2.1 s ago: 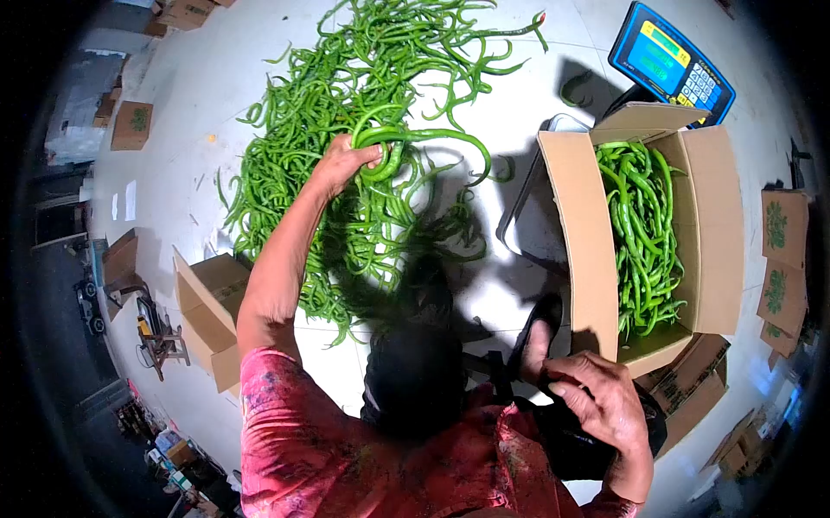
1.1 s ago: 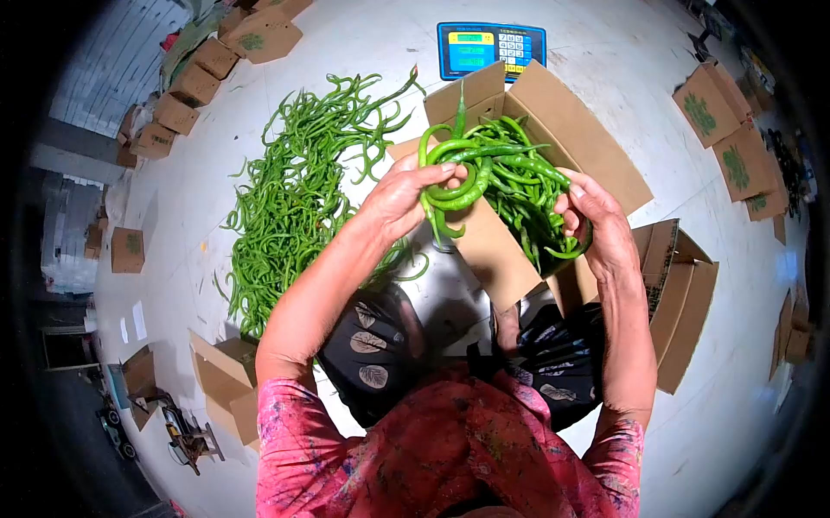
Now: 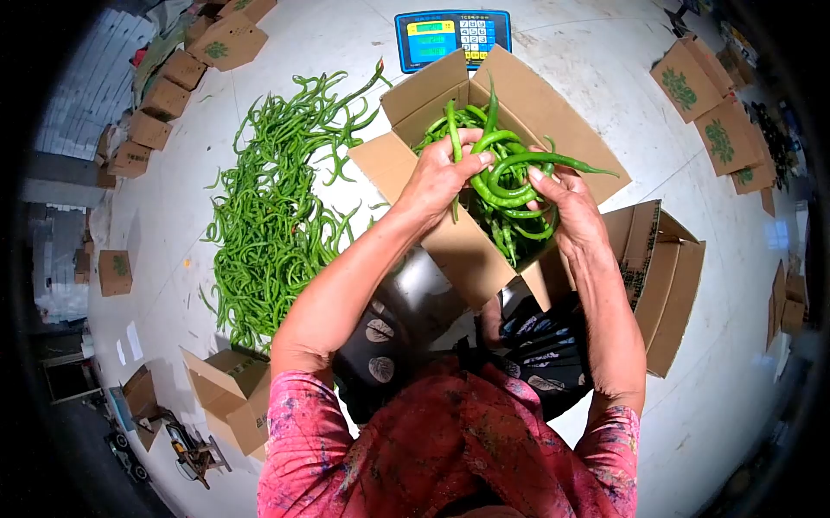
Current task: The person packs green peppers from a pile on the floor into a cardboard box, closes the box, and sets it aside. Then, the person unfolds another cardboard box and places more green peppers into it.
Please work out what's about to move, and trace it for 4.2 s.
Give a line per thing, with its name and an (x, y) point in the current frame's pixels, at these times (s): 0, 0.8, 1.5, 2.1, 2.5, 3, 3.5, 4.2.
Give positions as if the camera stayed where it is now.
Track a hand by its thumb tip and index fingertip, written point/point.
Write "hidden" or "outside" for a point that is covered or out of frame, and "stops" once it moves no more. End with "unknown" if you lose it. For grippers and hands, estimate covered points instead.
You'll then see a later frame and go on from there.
bunch of long green peppers: (499, 171) (456, 137) (429, 142) stops
left hand: (491, 159)/(491, 141) (445, 123)/(448, 107) (423, 121)/(400, 90) (353, 175)/(348, 155) (408, 209)/(413, 165) (415, 208)/(425, 185) (429, 162)/(426, 117) (442, 224)/(454, 195)
right hand: (533, 170)/(529, 154) (584, 152)/(571, 149) (537, 185)/(529, 175) (519, 199)/(516, 186) (496, 218)/(489, 198) (511, 214)/(491, 208) (550, 175)/(530, 190) (523, 193)/(533, 167)

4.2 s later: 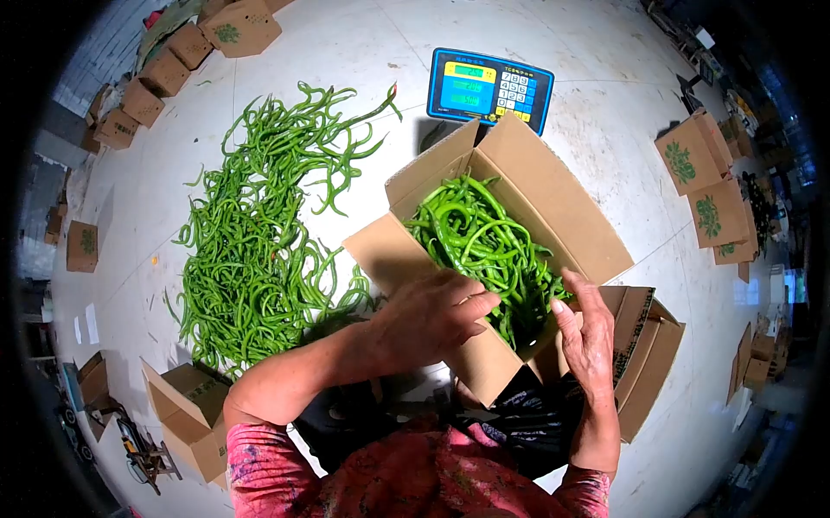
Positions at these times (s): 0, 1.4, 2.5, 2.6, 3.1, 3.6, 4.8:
small bunch of curled green peppers: hidden hidden (233, 296) (238, 288) (493, 251) (504, 247) (499, 234)
left hand: (474, 329)/(492, 301) (296, 302)/(279, 294) (200, 299)/(216, 277) (198, 288)/(219, 258) (472, 235)/(491, 206) (430, 192)/(429, 185) (461, 359)/(475, 342)
right hand: (556, 304)/(568, 274) (461, 344)/(464, 328) (480, 359)/(476, 337) (483, 361)/(479, 336) (521, 340)/(518, 323) (581, 307)/(572, 300) (554, 321)/(558, 299)

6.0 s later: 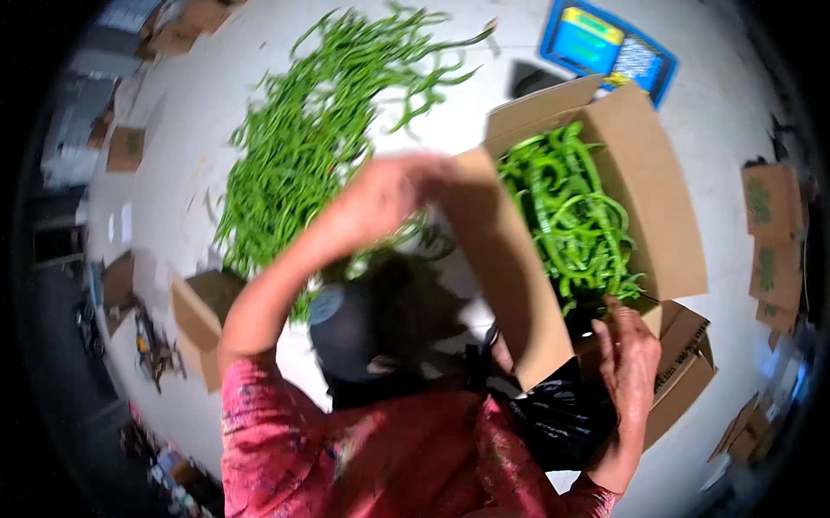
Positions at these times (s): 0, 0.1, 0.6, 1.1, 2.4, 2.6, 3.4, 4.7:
cardboard box with green print: (575, 220) (575, 220) (575, 220) (575, 220) (575, 220) (575, 220) (575, 220) (557, 236)
long green pepper: hidden hidden hidden (329, 150) (639, 221) (628, 214) (610, 200) hidden
left hand: (437, 188)/(446, 168) (360, 162)/(363, 152) (372, 213)/(368, 210) (327, 175)/(326, 171) (566, 316)/(585, 311) (606, 218)/(616, 212) (550, 245)/(570, 245) (491, 215)/(493, 205)
right hand: (604, 323)/(614, 299) (597, 324)/(606, 300) (577, 314)/(584, 288) (591, 316)/(600, 292) (621, 342)/(635, 324) (607, 348)/(621, 333) (662, 330)/(673, 315) (625, 336)/(627, 334)

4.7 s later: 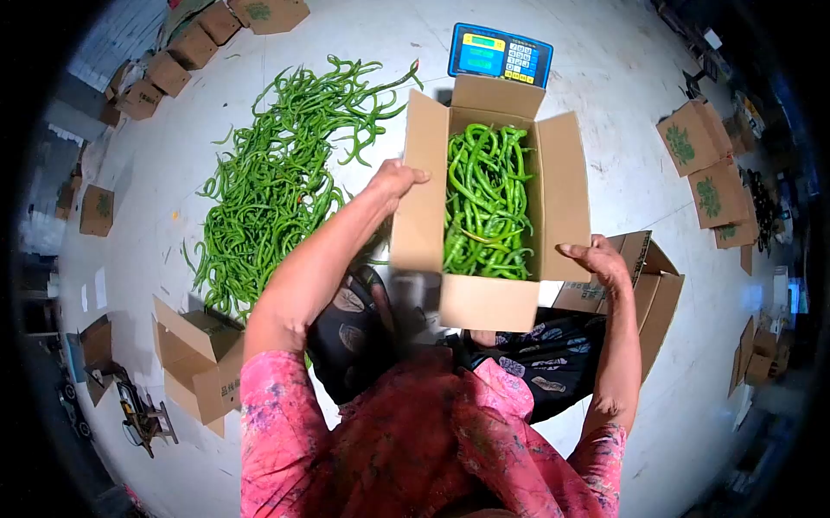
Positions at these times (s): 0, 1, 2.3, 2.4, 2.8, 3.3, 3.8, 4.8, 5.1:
cardboard box with green print: (492, 201) (500, 204) (498, 212) (495, 215) (494, 217) (495, 214) stops
left hand: (431, 175)/(432, 172) (440, 187)/(441, 176) (445, 182)/(450, 171) (445, 189)/(446, 173) (484, 200)/(504, 191) (506, 194)/(520, 188) (519, 223)/(535, 218) (517, 217)/(546, 213) (528, 205)/(543, 198)
right hand: (569, 245)/(572, 248) (565, 208)/(566, 222) (573, 212)/(569, 218) (571, 219)/(572, 228) (572, 218)/(585, 217) (590, 221)/(601, 216) (592, 224)/(601, 218) (596, 228)/(603, 225) (596, 229)/(602, 228)

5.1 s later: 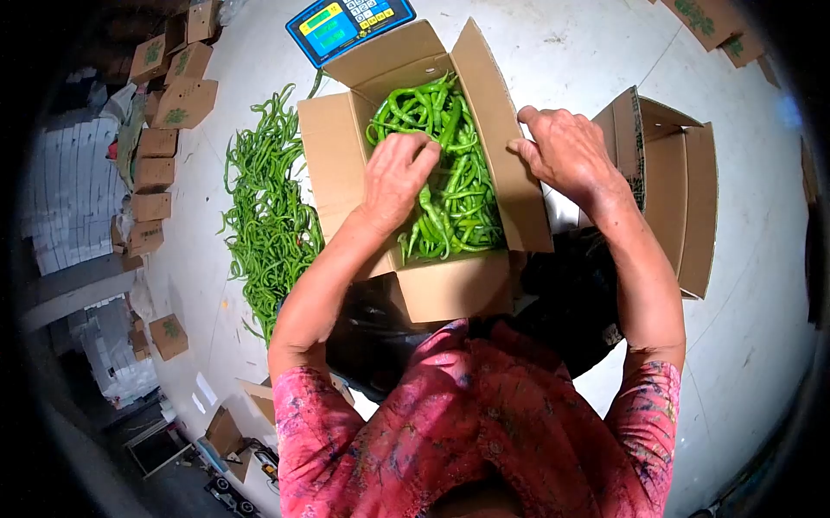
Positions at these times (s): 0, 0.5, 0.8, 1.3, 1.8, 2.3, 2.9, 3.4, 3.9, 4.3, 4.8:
slender green pepper: hidden hidden hidden hidden hidden hidden hidden (430, 218) (398, 170) (429, 202) hidden
left hand: (423, 164)/(433, 146) (461, 190)/(472, 175) (440, 171)/(456, 149) (428, 155)/(444, 133) (392, 196)/(402, 184) (434, 219)/(437, 202) (468, 247)/(465, 226) (427, 208)/(421, 193) (381, 197)/(378, 181) (439, 236)/(427, 222) (407, 200)/(401, 186)

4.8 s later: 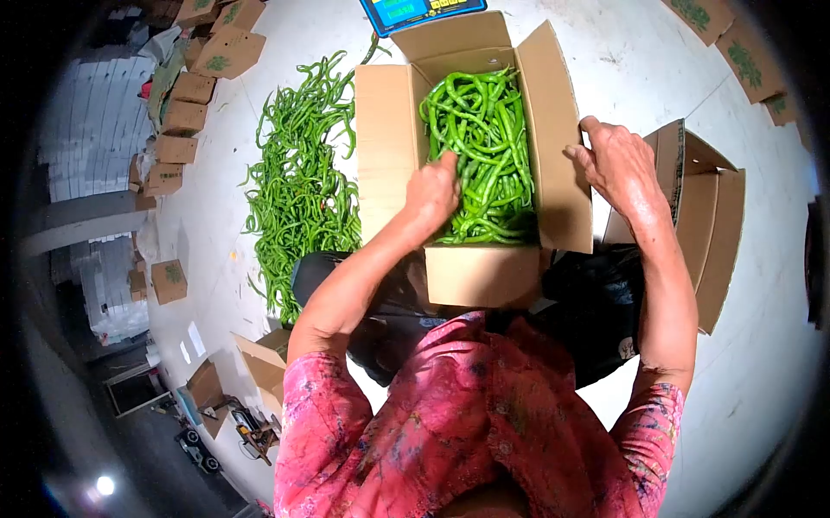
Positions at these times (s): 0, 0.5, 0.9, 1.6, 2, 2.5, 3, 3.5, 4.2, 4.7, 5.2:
cardboard box with green print: (476, 158) (474, 155) (476, 153) (475, 159) (469, 162) (460, 161) (465, 149) (462, 148) (450, 150) (475, 149) (494, 140)
left hand: (451, 179)/(448, 164) (465, 152)/(447, 113) (443, 115)/(428, 75) (434, 85)/(443, 67) (449, 117)/(447, 82) (444, 122)/(440, 90) (471, 182)/(453, 117) (489, 117)/(453, 75) (387, 112)/(346, 88) (454, 173)/(415, 140) (464, 165)/(447, 136)
right hand: (577, 150)/(594, 142) (570, 148)/(587, 132) (567, 150)/(586, 134) (557, 151)/(575, 120) (479, 288)/(463, 258) (496, 283)/(489, 264) (500, 212)/(497, 186) (544, 189)/(540, 116) (502, 198)/(530, 133) (496, 196)/(539, 133) (514, 185)/(523, 154)

